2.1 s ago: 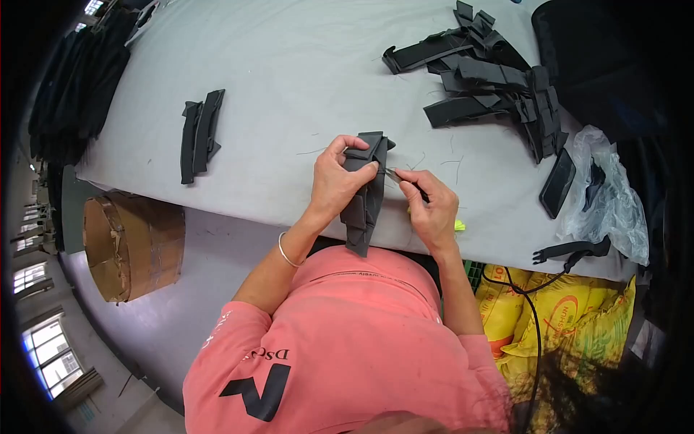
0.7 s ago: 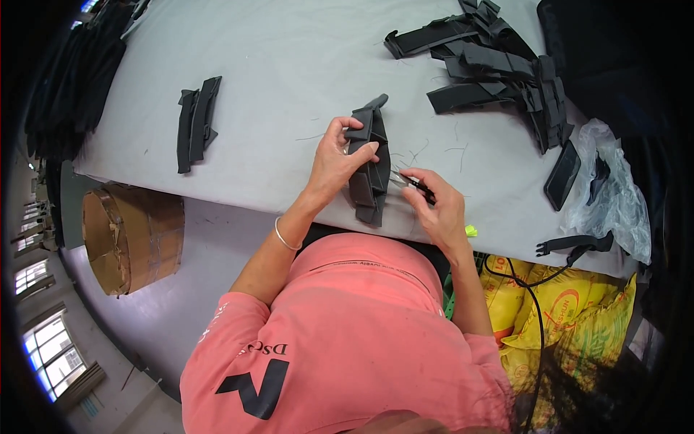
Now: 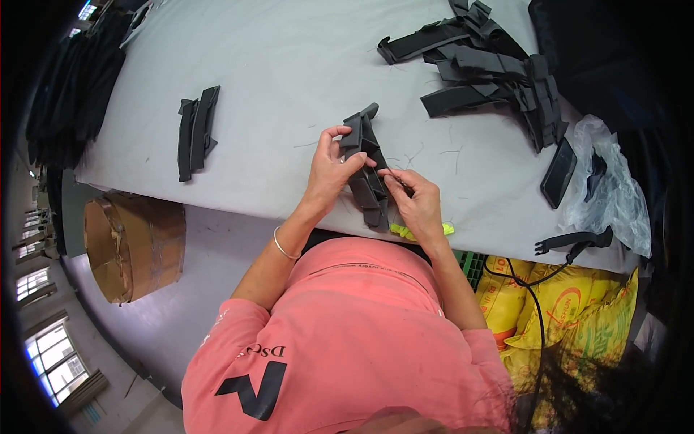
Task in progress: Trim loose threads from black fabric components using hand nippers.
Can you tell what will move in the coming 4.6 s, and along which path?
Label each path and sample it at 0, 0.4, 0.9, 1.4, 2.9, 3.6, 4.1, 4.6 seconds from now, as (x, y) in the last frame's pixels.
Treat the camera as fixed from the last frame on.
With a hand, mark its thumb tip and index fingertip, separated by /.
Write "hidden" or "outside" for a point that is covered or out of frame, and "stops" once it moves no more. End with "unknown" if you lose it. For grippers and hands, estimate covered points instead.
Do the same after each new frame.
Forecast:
black fabric strap piece: (367, 171) (363, 175) (382, 158) (373, 163) (391, 164) (384, 150) (387, 151) (380, 150)
thread nippers with yellow tassel: (399, 182) (386, 185) (408, 180) (404, 181) (407, 187) (402, 185) (406, 184) (408, 153)
left hand: (363, 154)/(351, 131) (362, 156)/(354, 133) (383, 176)/(364, 135) (382, 171)/(361, 139) (382, 188)/(381, 150) (386, 169)/(388, 156) (392, 159)/(391, 157) (389, 150)/(390, 156)
right hand: (386, 179)/(384, 174) (372, 191)/(377, 185) (390, 177)/(391, 174) (385, 180)/(383, 183) (390, 187)/(391, 187) (389, 189)/(389, 183) (395, 188)/(395, 179) (412, 161)/(408, 143)

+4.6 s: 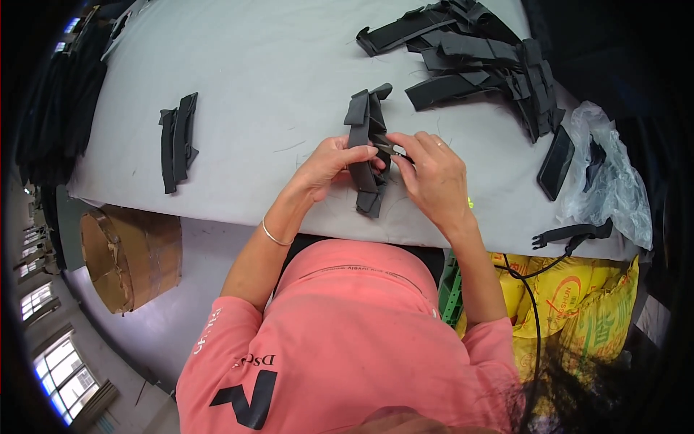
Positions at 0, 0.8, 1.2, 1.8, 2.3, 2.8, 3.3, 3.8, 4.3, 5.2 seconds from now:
black fabric strap piece: (364, 148) (358, 146) (362, 147) (359, 146) (359, 147) (361, 147) (359, 146) (357, 145) (373, 148) (360, 126)
thread nippers with yellow tassel: (394, 151) (371, 145) hidden hidden hidden (375, 137) (382, 136) (391, 135) (404, 178) (420, 169)
left hand: (373, 148)/(376, 153) (358, 142)/(368, 149) (360, 146)/(366, 147) (360, 149)/(367, 146) (360, 153)/(370, 148) (362, 151)/(369, 145) (362, 156)/(370, 147) (364, 151)/(368, 147) (371, 168)/(361, 130) (362, 155)/(358, 134)
right hand: (399, 159)/(394, 140) (385, 146)/(376, 133) (382, 144)/(389, 142) (388, 144)/(384, 138) (386, 144)/(383, 138) (384, 140)/(385, 135) (377, 142)/(378, 138) (389, 146)/(390, 128) (380, 180)/(381, 174) (393, 171)/(392, 171)

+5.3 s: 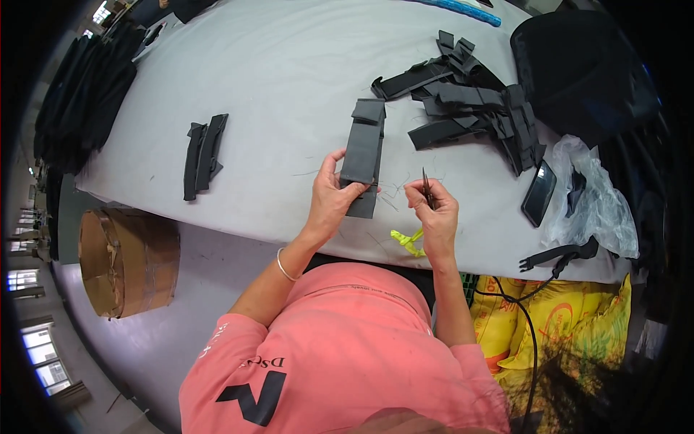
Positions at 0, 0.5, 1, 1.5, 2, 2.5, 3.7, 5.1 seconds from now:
black fabric strap piece: (363, 156) (369, 169) (363, 176) (363, 176) (366, 181) (363, 179) (364, 188) (367, 209)
thread nippers with yellow tassel: (427, 191) (395, 189) (403, 191) (400, 206) (400, 204) (397, 207) (392, 212) (398, 195)
left hand: (369, 181)/(357, 153) (368, 188)/(370, 169) (358, 176)/(355, 180) (358, 175)/(357, 167) (362, 178)/(362, 177) (361, 177)/(359, 175) (363, 184)/(360, 185) (371, 199)/(366, 208)
right hand: (406, 191)/(405, 190) (380, 187)/(383, 184) (391, 191)/(392, 180) (393, 206)/(389, 198) (392, 204)/(388, 196) (395, 207)/(389, 199) (392, 214)/(391, 208) (398, 199)/(398, 188)

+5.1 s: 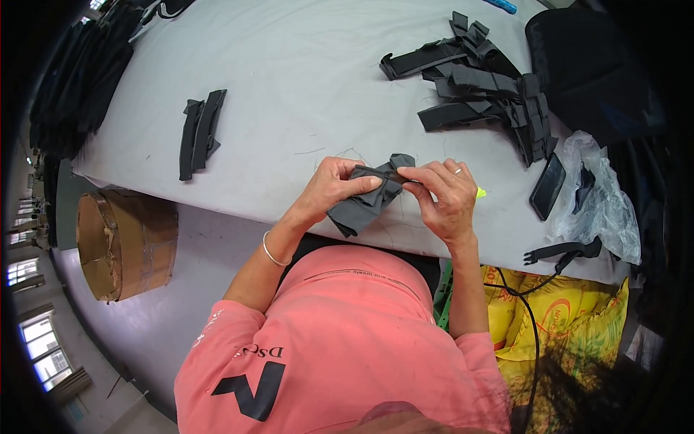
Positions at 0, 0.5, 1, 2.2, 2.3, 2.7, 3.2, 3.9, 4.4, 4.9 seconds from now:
black fabric strap piece: (372, 192) (374, 192) (384, 190) (377, 147) (360, 139) (371, 155) (369, 144) (395, 166) (386, 156) (391, 159)
thread nippers with yellow tassel: (406, 179) (409, 179) (397, 195) (440, 175) (448, 155) (451, 146) (448, 151) (448, 130) (407, 184) (427, 172)
left hand: (377, 181)/(372, 190) (380, 179)/(379, 187) (374, 176)/(389, 181) (377, 199)/(394, 158) (375, 200)/(396, 161) (372, 201)/(392, 169) (373, 190)/(386, 163) (381, 189)/(388, 184) (383, 180)/(378, 167) (386, 185)/(380, 172)
right hand: (405, 183)/(406, 172) (403, 185)/(403, 174) (397, 202)/(387, 185) (417, 179)/(418, 186) (429, 156)/(426, 162) (430, 143)/(426, 145) (430, 147)/(423, 151) (431, 129)/(426, 133) (400, 183)/(399, 160) (397, 175)/(396, 176)

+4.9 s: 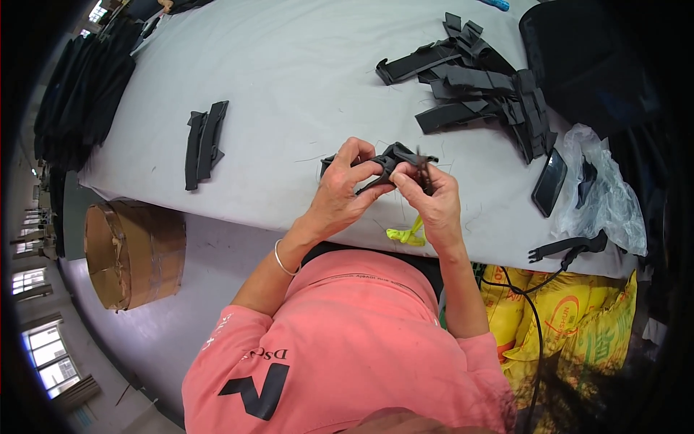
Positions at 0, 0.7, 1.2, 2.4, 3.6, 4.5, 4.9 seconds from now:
black fabric strap piece: (388, 163) (376, 177) (375, 172) (383, 159) (385, 170) (370, 159) (375, 143)
thread nippers with yellow tassel: (424, 174) (409, 178) (402, 187) (405, 185) (417, 189) (425, 180) (405, 185)
left hand: (385, 189)/(379, 176) (371, 179)/(379, 177) (370, 178)/(377, 170) (364, 174)/(370, 170) (370, 185)/(378, 178) (362, 191)/(371, 185) (356, 188)/(356, 183)
right hand: (395, 177)/(394, 179) (404, 176)/(405, 166) (398, 187)/(396, 180) (400, 184)/(397, 180) (400, 182)/(396, 179) (394, 186)/(402, 160) (391, 185)/(392, 178)

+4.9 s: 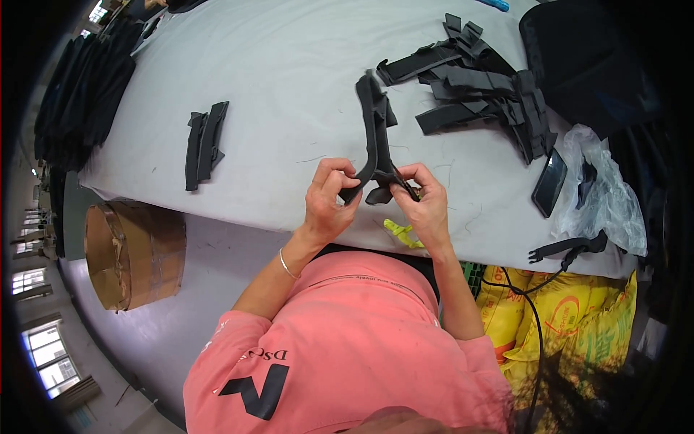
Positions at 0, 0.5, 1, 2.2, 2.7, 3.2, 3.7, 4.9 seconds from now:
black fabric strap piece: (376, 143) (389, 144) (343, 156) (320, 162) (347, 151) (343, 143) (193, 111) (202, 143)
thread nippers with yellow tassel: (406, 186) (411, 173) (392, 190) (398, 150) (404, 150) (382, 156) (436, 150) (467, 87)
left hand: (356, 189)/(357, 184) (357, 192)/(364, 158) (353, 145)/(363, 144) (342, 153)/(322, 137) (356, 175)/(347, 142) (333, 159)/(336, 131) (200, 128)/(186, 107) (411, 187)/(424, 183)
right hand: (392, 186)/(392, 179) (394, 179)/(401, 178) (381, 195)/(384, 187) (380, 157)/(384, 143) (385, 151)/(386, 139) (365, 159)/(360, 133) (423, 150)/(417, 145) (469, 96)/(466, 82)

